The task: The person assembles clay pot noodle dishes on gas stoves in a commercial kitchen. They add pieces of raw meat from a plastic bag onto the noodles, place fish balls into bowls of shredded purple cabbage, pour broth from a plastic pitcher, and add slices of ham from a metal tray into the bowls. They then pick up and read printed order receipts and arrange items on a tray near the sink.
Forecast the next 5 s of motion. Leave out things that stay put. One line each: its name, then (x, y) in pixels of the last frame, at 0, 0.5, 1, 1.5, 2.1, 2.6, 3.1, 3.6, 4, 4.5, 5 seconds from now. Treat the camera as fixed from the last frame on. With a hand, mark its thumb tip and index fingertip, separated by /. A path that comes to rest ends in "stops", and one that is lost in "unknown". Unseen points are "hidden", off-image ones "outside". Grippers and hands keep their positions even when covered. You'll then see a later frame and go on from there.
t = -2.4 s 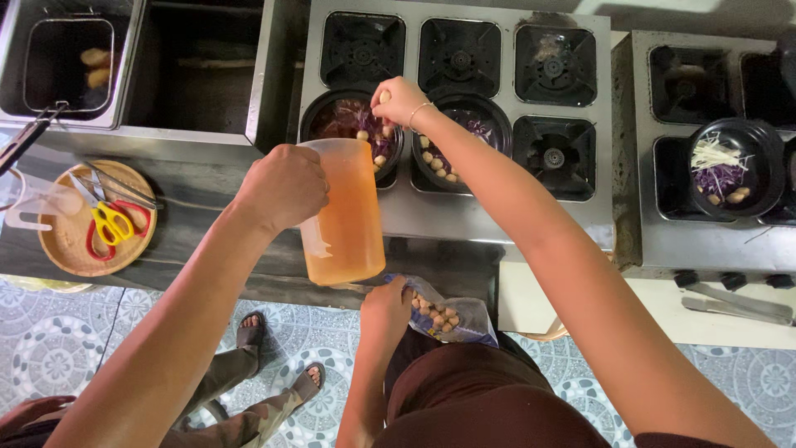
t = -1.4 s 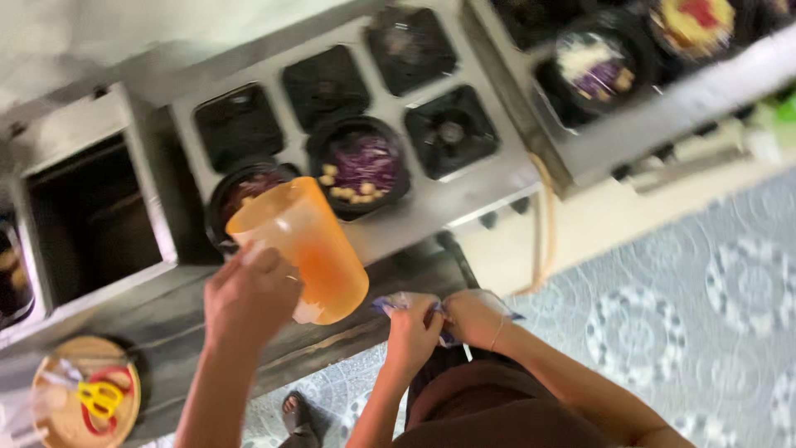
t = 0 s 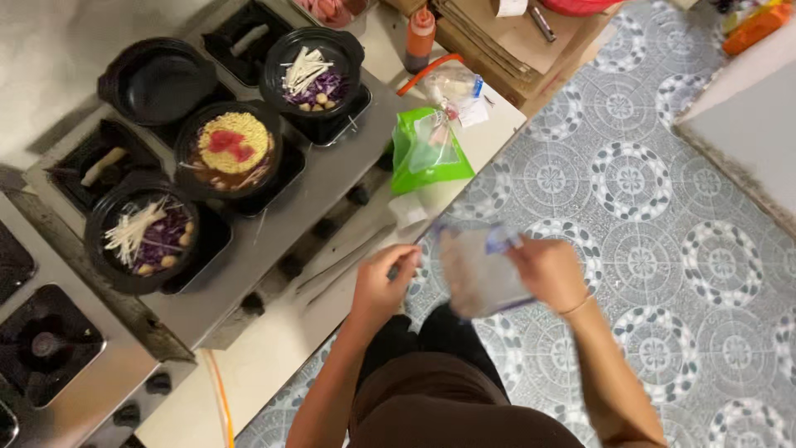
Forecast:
clear plastic bag of fish balls: (480, 268) outside outside outside stops
metal tray of ham slices: (333, 10) (333, 10) (333, 10) outside outside (358, 254) (330, 287) (312, 265) (285, 255) (273, 292) (261, 306)
handful of ham slices: hidden hidden hidden hidden hidden hidden hidden (221, 278) (223, 247) (113, 191) (125, 163)
left hand: (417, 259)/(418, 250) (426, 143)/(423, 138) (397, 115)/(394, 113) (364, 74)/(361, 73) (353, 36)/(337, 35) (359, 270)/(360, 270) (304, 328)/(301, 331) (279, 309)/(271, 306) (259, 291)/(244, 291) (232, 336)/(223, 333) (209, 357)/(202, 354)
right hand: (504, 252)/(512, 243) outside outside outside outside (360, 179)/(343, 173) (285, 316)/(247, 315) (235, 291)/(214, 276) (221, 253)/(202, 253) (121, 198)/(108, 190) (133, 178)/(116, 169)

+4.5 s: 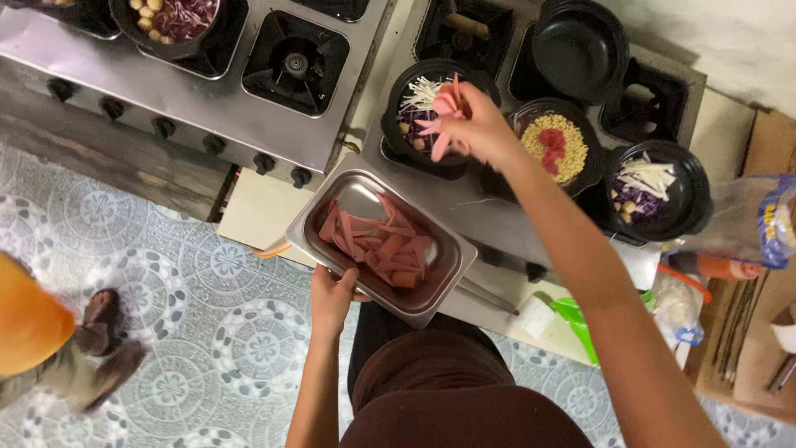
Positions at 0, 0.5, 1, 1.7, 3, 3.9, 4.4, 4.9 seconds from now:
metal tray of ham slices: (381, 243) (358, 231) (353, 235) (356, 241) (475, 301) (435, 299) (335, 306) (261, 261)
handful of ham slices: (445, 112) (465, 93) (435, 114) (498, 99) (662, 193) (684, 166) (707, 188) (259, 90)
left hand: (354, 270)/(350, 255) (325, 255)/(322, 242) (322, 258)/(318, 246) (324, 264)/(321, 253) (471, 340)/(465, 330) (425, 341)/(420, 331) (310, 349)/(307, 335) (225, 308)/(222, 296)
right hand: (443, 124)/(443, 104) (453, 106)/(454, 85) (432, 120)/(440, 115) (489, 108)/(493, 103) (685, 192)/(673, 184) (682, 159)/(672, 152) (720, 160)/(714, 155) (233, 66)/(219, 54)

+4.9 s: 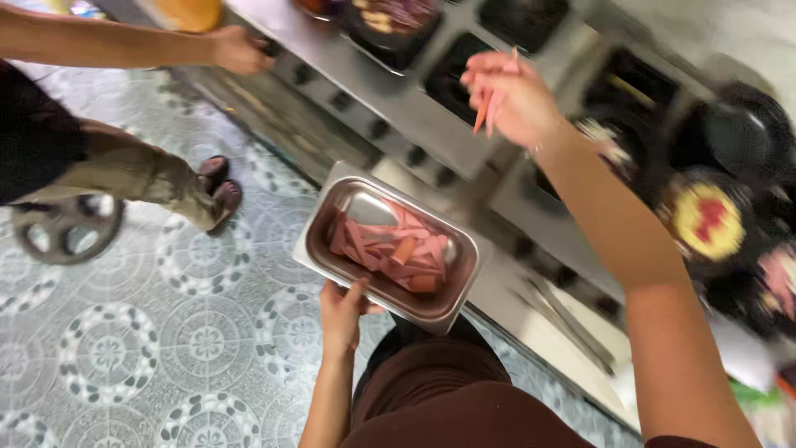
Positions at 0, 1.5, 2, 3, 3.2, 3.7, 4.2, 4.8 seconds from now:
metal tray of ham slices: (391, 248) (249, 85) (264, 62) (268, 37) (278, 30) (268, 38) (258, 46) (252, 45)
handful of ham slices: (490, 97) outside outside hidden hidden hidden hidden hidden
handful of ham slices: hidden hidden (254, 60) outside outside outside hidden hidden
handful of ham slices: hidden hidden hidden hidden (307, 83) (303, 33) outside (422, 20)
left hand: (363, 279)/(359, 268) (212, 104)/(215, 96) (231, 88)/(231, 79) (243, 66)/(238, 61) (245, 60)/(239, 48) (240, 67)/(238, 60) (227, 70)/(226, 67) (222, 69)/(222, 67)
right hand: (479, 71)/(471, 59) (239, 100)/(241, 71) (264, 60)/(263, 51) (300, 38)/(288, 25) (288, 72)/(289, 53) (300, 31)/(296, 16) outside outside

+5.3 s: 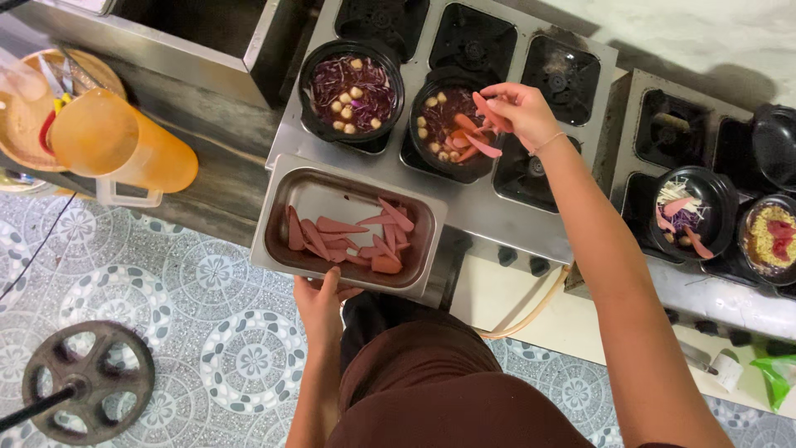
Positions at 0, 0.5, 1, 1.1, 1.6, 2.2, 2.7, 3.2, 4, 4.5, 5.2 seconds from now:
metal tray of ham slices: (350, 228) (351, 226) (358, 217) (359, 213) (347, 224) (332, 240) stops
handful of ham slices: (486, 122) (474, 137) (474, 137) (474, 137) (474, 137) hidden hidden hidden hidden hidden hidden
handful of ham slices: hidden hidden (357, 234) (355, 230) (349, 197) (352, 77) (355, 49) (358, 47) (363, 54) (363, 60) (355, 57)
left hand: (335, 267)/(326, 256) (338, 264)/(324, 256) (347, 259)/(332, 246) (350, 259)/(335, 245) (338, 257)/(326, 246) (322, 277)/(313, 270) stops
right hand: (490, 102)/(481, 94) (425, 178)/(415, 165) (363, 248)/(351, 227) (348, 244)/(342, 223) (358, 201)/(361, 203) (334, 64)/(338, 66) outside/(335, 4) outside/(340, 0) outside outside (346, 13)/(339, 14)

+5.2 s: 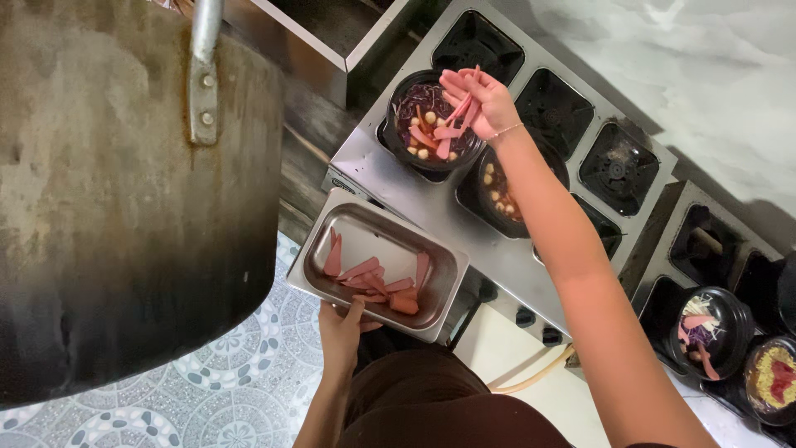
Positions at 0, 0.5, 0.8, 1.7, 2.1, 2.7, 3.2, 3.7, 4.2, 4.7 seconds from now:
metal tray of ham slices: (378, 265) (379, 267) (378, 272) outside outside outside outside outside outside outside
handful of ham slices: (461, 109) (453, 127) (431, 145) stops
left hand: (358, 297)/(350, 287) (359, 298)/(351, 288) (357, 304)/(348, 293) outside outside outside outside outside outside outside
right hand: (465, 66)/(456, 64) (445, 87)/(440, 80) (439, 78)/(438, 64) outside outside outside outside outside outside outside

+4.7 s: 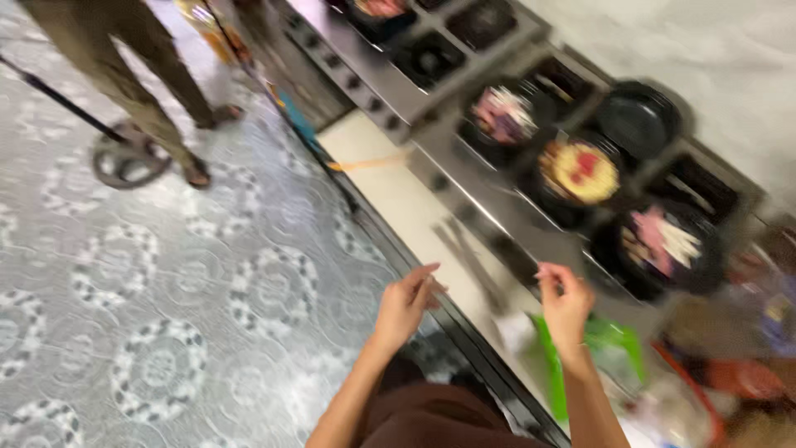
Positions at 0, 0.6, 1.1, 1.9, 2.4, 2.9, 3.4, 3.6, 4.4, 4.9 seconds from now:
left hand: (429, 281)/(435, 265) (283, 221)/(286, 211) (276, 174)/(290, 169) (461, 348)/(505, 341) (441, 345)/(452, 333) (456, 343)/(469, 343) (497, 357)/(511, 351) (497, 367)/(507, 359) outside/(749, 445) (755, 444)/(774, 422)
right hand: (544, 270)/(545, 267) (373, 180)/(375, 180) (345, 176)/(351, 172) (372, 384)/(380, 380) outside outside outside outside outside outside

